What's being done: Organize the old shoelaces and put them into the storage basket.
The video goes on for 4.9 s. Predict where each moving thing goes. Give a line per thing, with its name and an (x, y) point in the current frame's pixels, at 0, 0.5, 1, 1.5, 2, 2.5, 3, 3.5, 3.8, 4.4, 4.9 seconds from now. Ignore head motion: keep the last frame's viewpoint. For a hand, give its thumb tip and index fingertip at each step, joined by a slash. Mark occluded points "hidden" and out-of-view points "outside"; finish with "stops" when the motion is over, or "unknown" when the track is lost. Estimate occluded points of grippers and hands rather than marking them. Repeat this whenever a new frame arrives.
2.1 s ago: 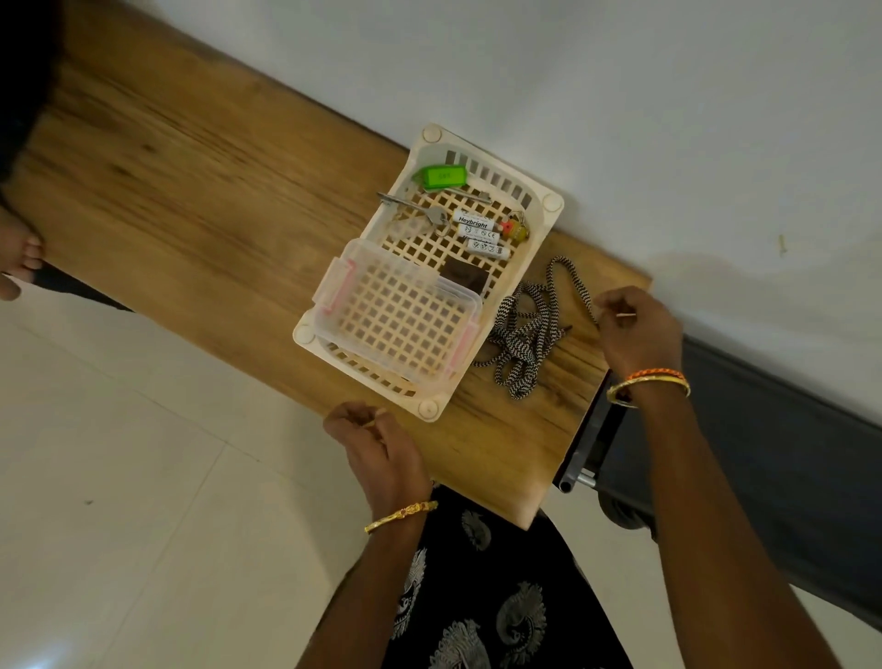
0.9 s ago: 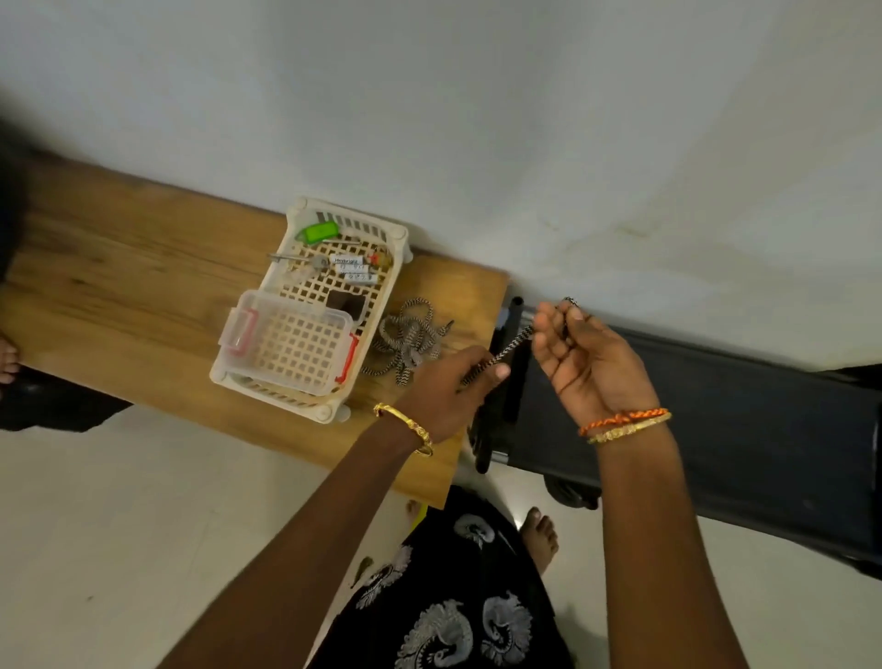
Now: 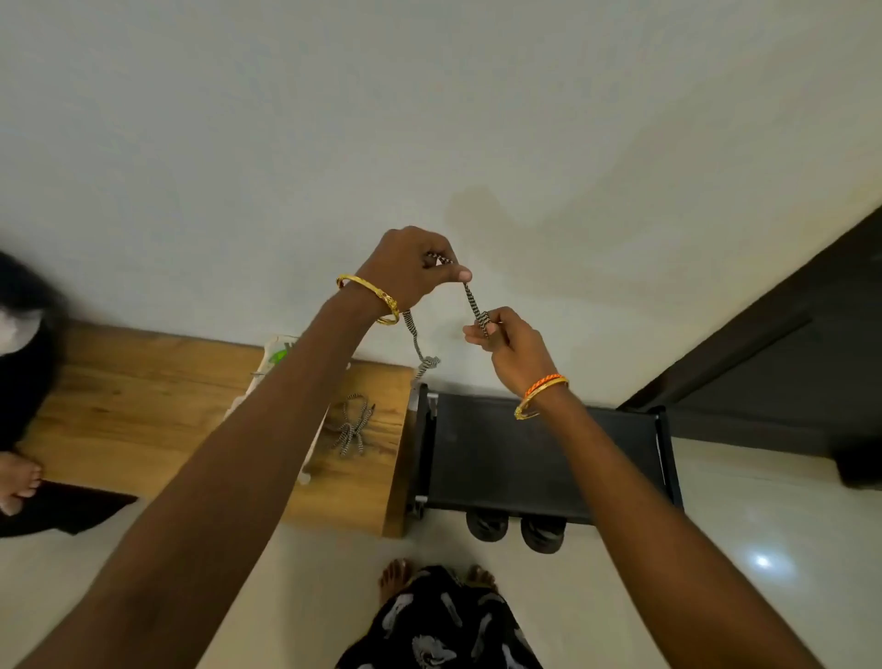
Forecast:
black-and-white striped shoelace: (438, 262) (417, 90) (342, 31) (287, 106) (338, 57) (455, 162) (590, 48) outside outside outside outside
left hand: (471, 270)/(452, 274) (489, 97)/(466, 109) outside outside outside outside/(606, 15) outside unknown
right hand: (490, 322)/(481, 328) (504, 230)/(487, 206) (515, 84)/(498, 80) (478, 65)/(453, 70) (531, 51)/(498, 70) outside outside unknown

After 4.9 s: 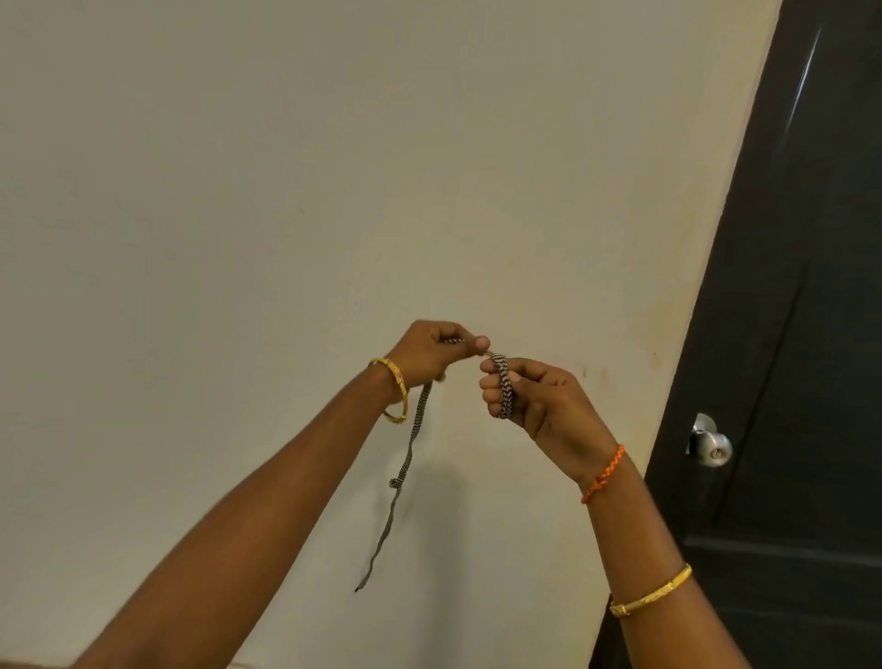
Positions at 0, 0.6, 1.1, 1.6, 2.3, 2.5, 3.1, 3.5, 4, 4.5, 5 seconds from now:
black-and-white striped shoelace: (499, 375) (532, 382) (512, 388) (533, 391) (531, 427) (544, 409) (496, 420) (506, 413) (494, 433) (476, 466) (468, 563)
left hand: (489, 342)/(486, 359) (508, 397)/(503, 423) (497, 354)/(491, 371) (520, 426)/(517, 457) (499, 401)/(496, 425) (513, 429)/(519, 458) (494, 402)/(483, 423) (479, 411)/(486, 428) (485, 441)/(483, 459) (473, 440)/(477, 443) (463, 558)/(465, 564)
right hand: (507, 373)/(485, 364) (538, 377)/(527, 365) (518, 381)/(498, 391) (549, 377)/(536, 372) (541, 419)/(520, 430) (558, 390)/(533, 388) (504, 400)/(484, 419) (517, 389)/(495, 398) (497, 412)/(483, 424) (484, 434)/(470, 458) (479, 553)/(468, 564)

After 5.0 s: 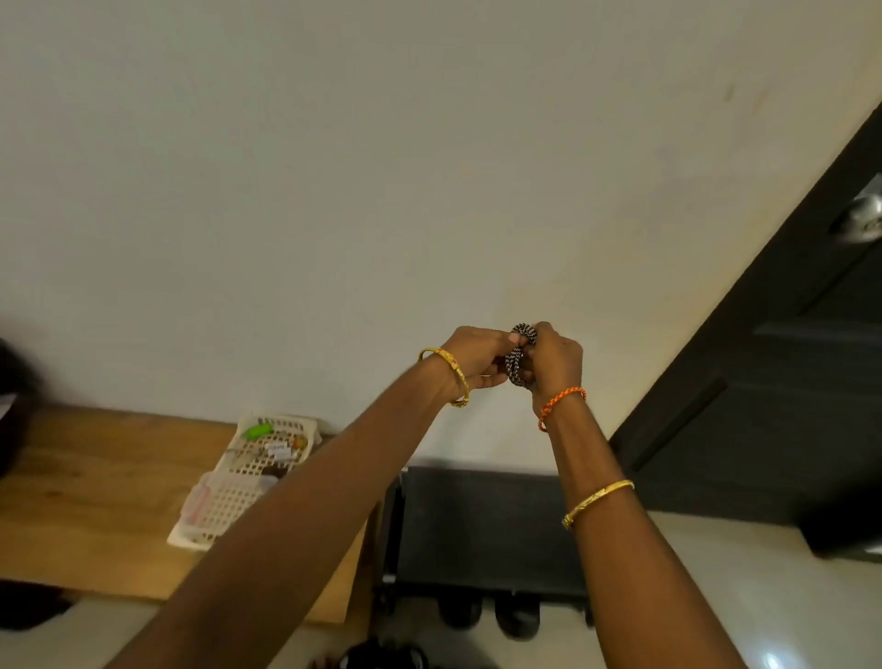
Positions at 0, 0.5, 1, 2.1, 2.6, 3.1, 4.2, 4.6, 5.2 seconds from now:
black-and-white striped shoelace: (520, 353) (358, 488) (249, 506) (255, 508) (255, 508) (255, 508) hidden hidden hidden
black-and-white striped shoelace: (321, 502) (321, 502) (321, 502) (321, 502) (318, 496) (328, 470) (481, 310) (429, 183) (402, 189)
left hand: (515, 349)/(516, 354) (348, 481)/(352, 488) (243, 494)/(242, 506) (272, 484)/(274, 489) (315, 526)/(320, 504) (416, 485)/(430, 462) (576, 153)/(559, 186) outside/(556, 13) (544, 30)/(556, 88)
right hand: (532, 343)/(521, 354) (366, 467)/(365, 479) (251, 498)/(259, 497) (345, 503)/(343, 486) (365, 503)/(365, 498) (423, 469)/(415, 476) (599, 194)/(580, 181) (588, 68)/(549, 44) outside

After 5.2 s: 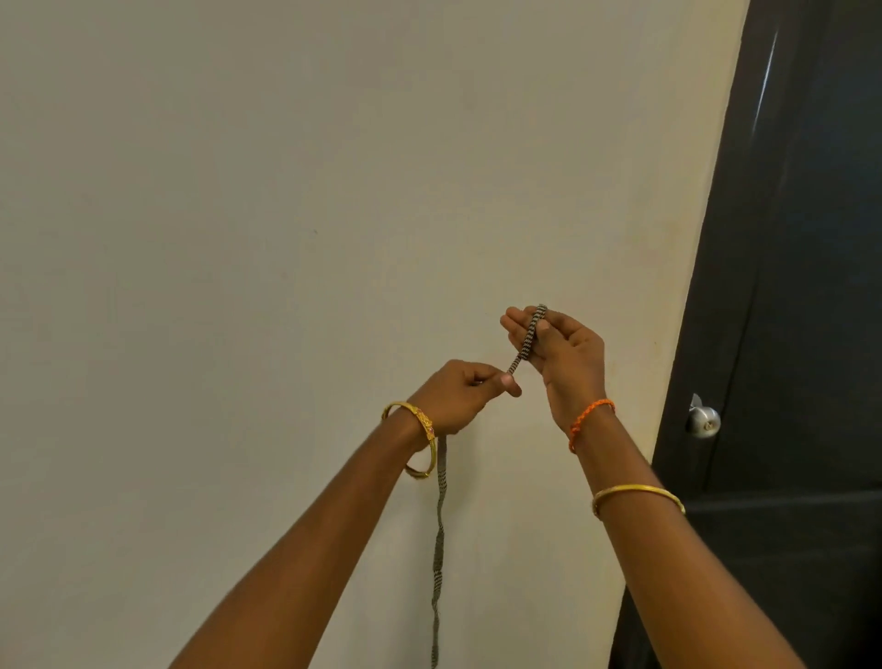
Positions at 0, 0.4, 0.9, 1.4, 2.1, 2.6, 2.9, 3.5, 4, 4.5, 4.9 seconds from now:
black-and-white striped shoelace: (442, 455) (397, 423) (478, 357) (483, 378) (538, 361) (567, 363) (593, 348) (610, 345) (638, 332) (602, 389) (537, 455)
left hand: (509, 368)/(518, 389) (471, 335)/(464, 356) (475, 396)/(486, 414) (479, 325)/(472, 351) (534, 355)/(522, 378) (530, 359)/(536, 374) (574, 382)/(588, 412) (575, 327)/(570, 344) (600, 352)/(604, 372) (578, 361)/(581, 370) (517, 454)/(526, 458)
right hand: (535, 327)/(518, 314) (489, 377)/(463, 379) (496, 346)/(481, 333) (493, 371)/(468, 366) (532, 363)/(515, 354) (564, 358)/(540, 350) (584, 347)/(567, 331) (602, 340)/(582, 332) (624, 327)/(606, 319) (589, 374)/(582, 383) (539, 442)/(523, 448)

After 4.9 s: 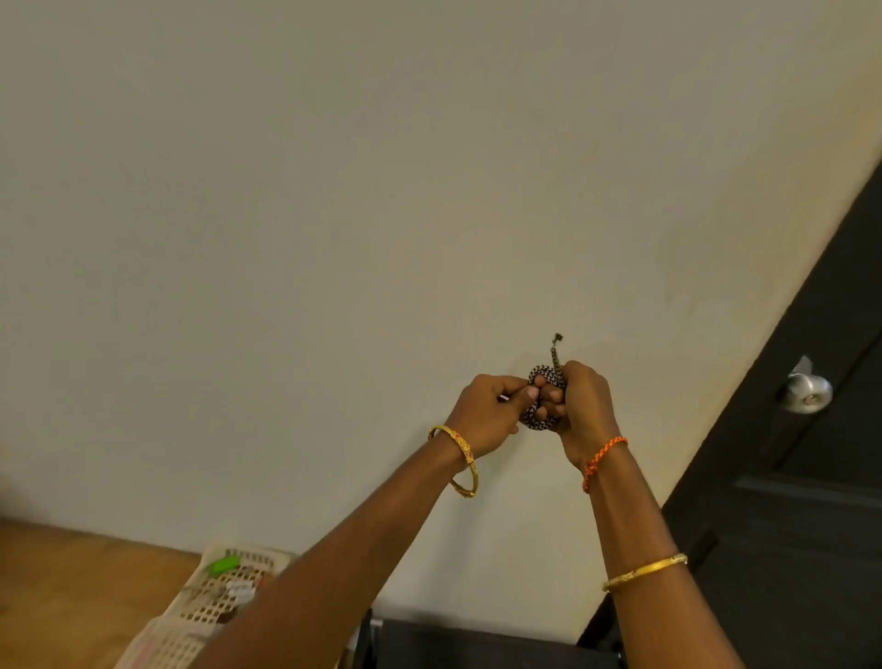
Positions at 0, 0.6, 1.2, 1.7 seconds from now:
black-and-white striped shoelace: (543, 395) (303, 551) outside outside
left hand: (529, 388)/(541, 394) (295, 557)/(300, 498) (154, 667)/outside (151, 663)/(147, 666)
right hand: (562, 379)/(538, 382) (307, 535)/(298, 551) (188, 646)/outside (181, 658)/(179, 668)

